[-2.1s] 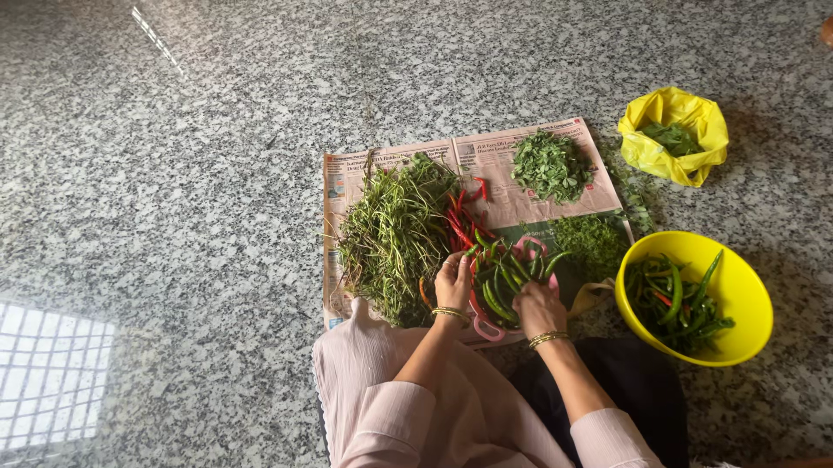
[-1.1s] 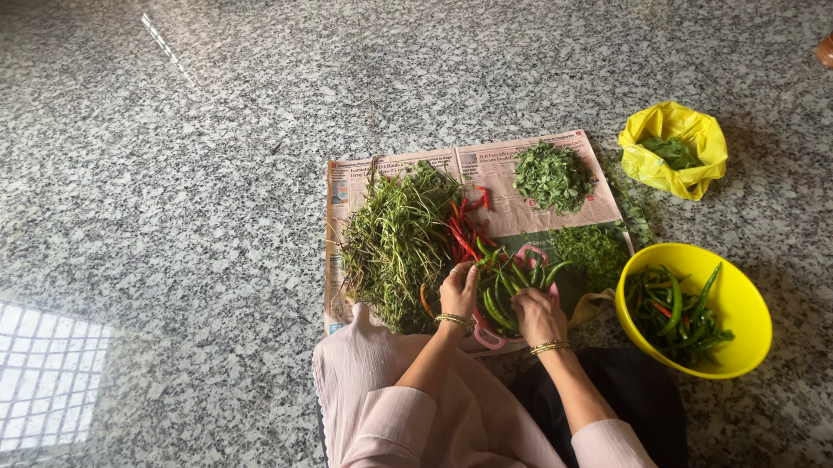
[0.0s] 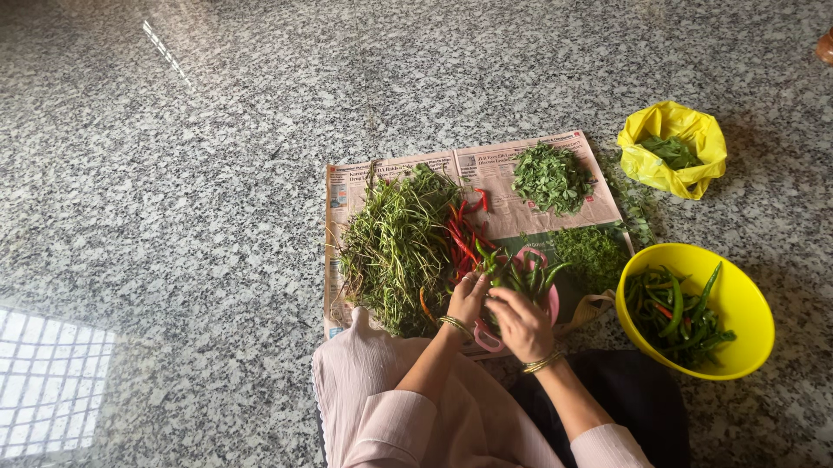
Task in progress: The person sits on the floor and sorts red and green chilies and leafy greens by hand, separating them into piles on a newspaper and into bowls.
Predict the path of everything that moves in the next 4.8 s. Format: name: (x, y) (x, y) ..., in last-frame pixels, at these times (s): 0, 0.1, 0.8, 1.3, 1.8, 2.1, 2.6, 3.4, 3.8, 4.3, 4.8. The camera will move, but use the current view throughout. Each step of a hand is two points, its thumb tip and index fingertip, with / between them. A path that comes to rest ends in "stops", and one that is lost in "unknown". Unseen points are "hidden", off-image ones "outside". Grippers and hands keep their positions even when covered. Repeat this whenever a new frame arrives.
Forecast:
left hand: (483, 276)/(488, 278) (480, 274)/(486, 275) (482, 275)/(486, 274) (491, 281)/(496, 286) (494, 284)/(498, 284) (497, 286)/(499, 286) (500, 288)/(502, 286) (494, 280)/(499, 281) (494, 285)/(503, 285) (481, 272)/(491, 270) (491, 277)/(501, 278)
right hand: (500, 307)/(492, 300) (495, 313)/(488, 306) (504, 299)/(502, 287) (509, 295)/(513, 287) (518, 294)/(517, 289) (509, 297)/(512, 294) (524, 288)/(525, 289) (538, 284)/(540, 289) (538, 280)/(541, 285) (529, 285)/(524, 283) (517, 290)/(515, 301)

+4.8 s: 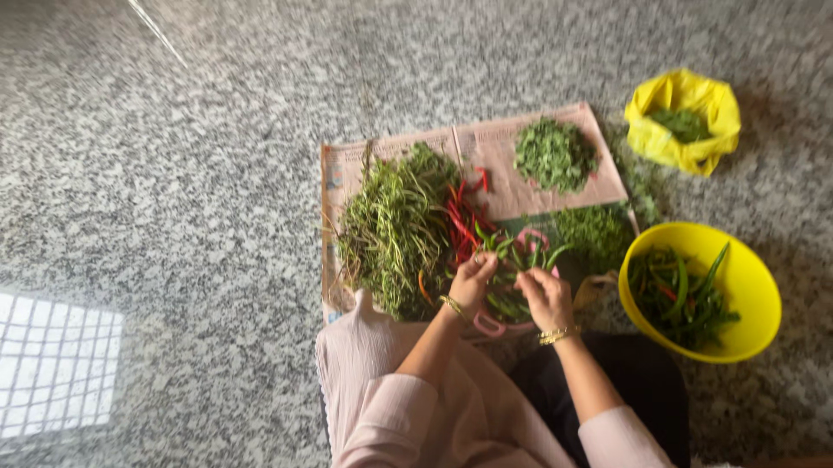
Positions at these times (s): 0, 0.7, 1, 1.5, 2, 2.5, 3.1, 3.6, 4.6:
small bunch of green chilies: hidden hidden hidden (508, 258) (512, 262) (514, 264) (533, 254) (691, 260) hidden
left hand: (494, 260)/(504, 261) (499, 267)/(493, 260) (474, 252)/(468, 247) (496, 264)/(494, 255) (504, 269)/(500, 259) (504, 269)/(499, 265) (512, 273)/(505, 251) (507, 273)/(500, 251) (506, 280)/(490, 256)
right hand: (521, 274)/(519, 284) (534, 275)/(537, 280) (477, 315)/(477, 298) (505, 280)/(499, 267) (498, 285)/(503, 265) (501, 284)/(506, 264) (529, 267)/(534, 260) (669, 260)/(703, 259) (507, 293)/(511, 269)

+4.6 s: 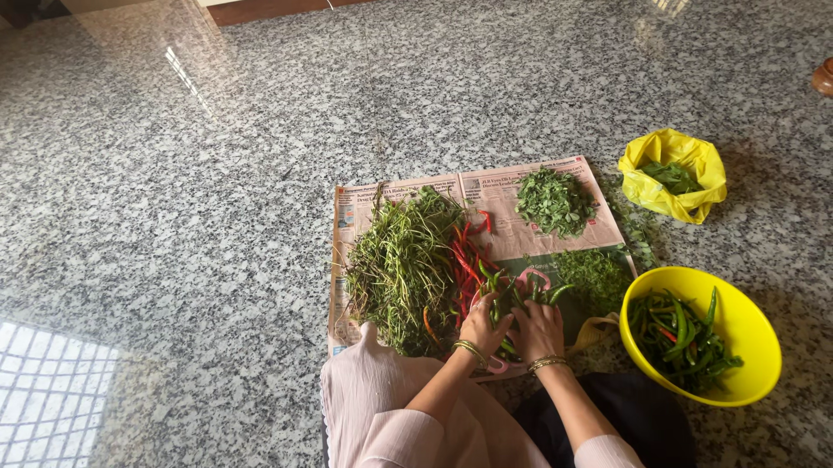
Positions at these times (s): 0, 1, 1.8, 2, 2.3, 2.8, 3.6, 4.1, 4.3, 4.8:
left hand: (509, 318)/(493, 294) (508, 320)/(502, 304) (511, 325)/(505, 310) (509, 318)/(502, 306) (495, 303)/(491, 298) (486, 296)/(488, 291) (512, 321)/(510, 310) (515, 322)/(515, 331) (513, 320)/(518, 326) (485, 299)/(484, 292)
right hand: (510, 333)/(514, 308) (516, 330)/(513, 310) (523, 327)/(521, 309) (520, 322)/(521, 308) (504, 324)/(505, 311) (506, 323)/(507, 329) (532, 309)/(528, 309) (524, 307)/(532, 312) (537, 300)/(543, 303) (522, 341)/(517, 339)

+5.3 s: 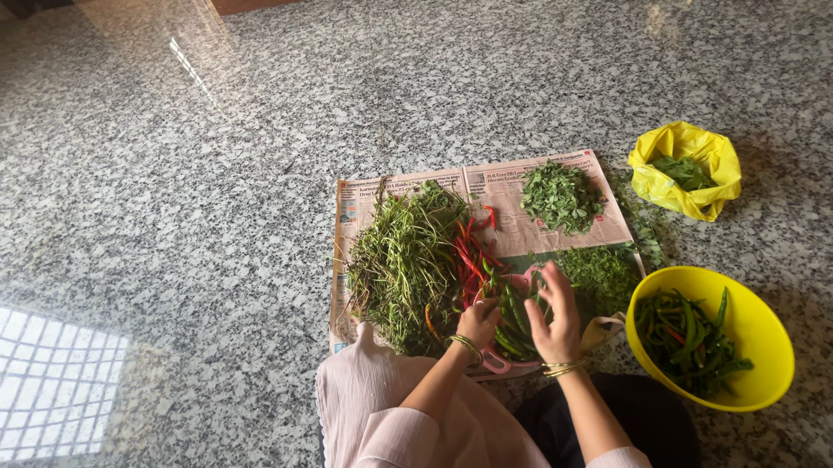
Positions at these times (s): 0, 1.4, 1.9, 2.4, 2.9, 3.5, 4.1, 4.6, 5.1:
long green chili: hidden (539, 298) (538, 296) (624, 290) (657, 300) (700, 314) stops
left hand: (498, 308)/(496, 299) (512, 318)/(508, 321) (516, 317)/(510, 331) (511, 312)/(507, 323) (505, 312)/(501, 312) (508, 318)/(501, 309) (503, 306)/(499, 294) stops
right hand: (529, 303)/(548, 271) (525, 307)/(523, 296) (528, 303)/(527, 296) (635, 286)/(626, 284) (593, 291)/(605, 280) (510, 329)/(520, 306) (516, 315)/(512, 295) (507, 322)/(507, 305) (507, 320)/(507, 306)

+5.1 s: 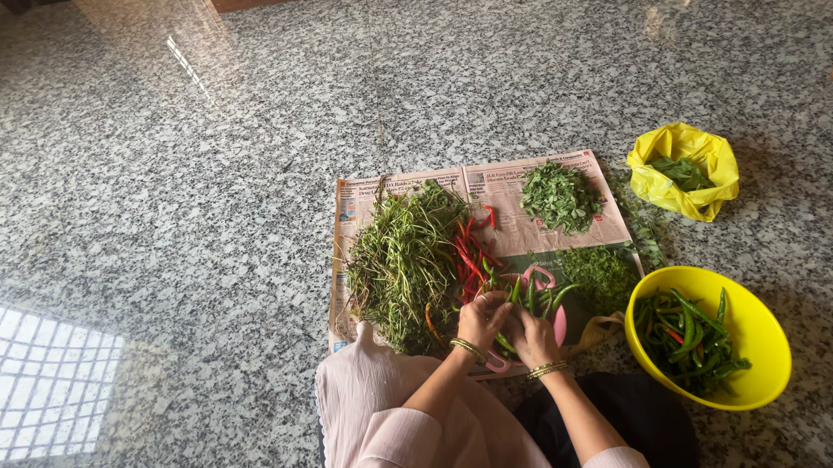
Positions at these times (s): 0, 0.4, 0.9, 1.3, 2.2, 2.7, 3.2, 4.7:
right hand: (507, 319)/(508, 305) (502, 321)/(503, 304) (502, 323)/(502, 308) (504, 323)/(503, 312) (501, 326)/(502, 319) (501, 326)/(504, 323) (500, 327)/(505, 323) (498, 330)/(505, 313)

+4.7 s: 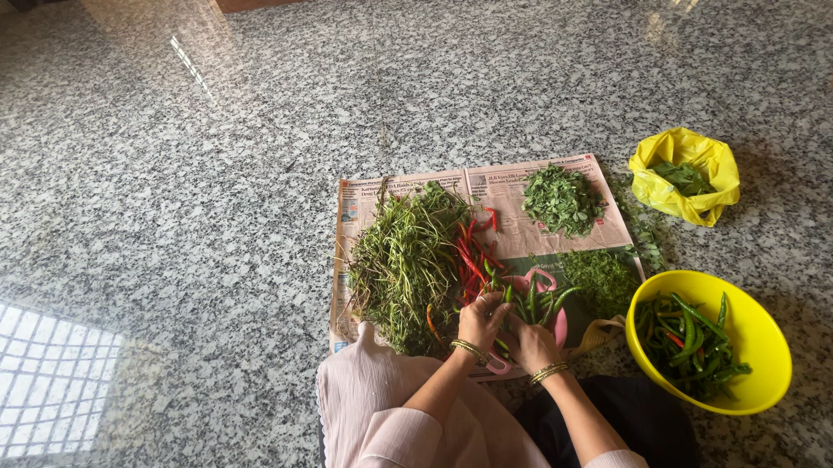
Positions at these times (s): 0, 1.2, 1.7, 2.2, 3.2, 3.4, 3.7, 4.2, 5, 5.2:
green chili: (508, 296) (516, 306) (521, 312) (520, 317) (517, 337) (510, 335) (503, 328) (473, 298) stops
left hand: (507, 306)/(500, 294) (510, 306)/(509, 299) (518, 317)/(520, 304) (518, 320)/(514, 313) (519, 342)/(513, 333) (508, 336)/(506, 331) (492, 316)/(500, 330) (462, 286)/(475, 301) (481, 294)/(483, 300) (479, 291)/(485, 296)
right hand: (499, 331)/(506, 314) (536, 308)/(537, 306) (526, 314)/(526, 314) (528, 313)/(531, 313) (524, 327)/(527, 325) (521, 331)/(520, 334) (529, 328)/(526, 331) (504, 265)/(508, 248) (516, 291)/(514, 284) (529, 300)/(528, 290)

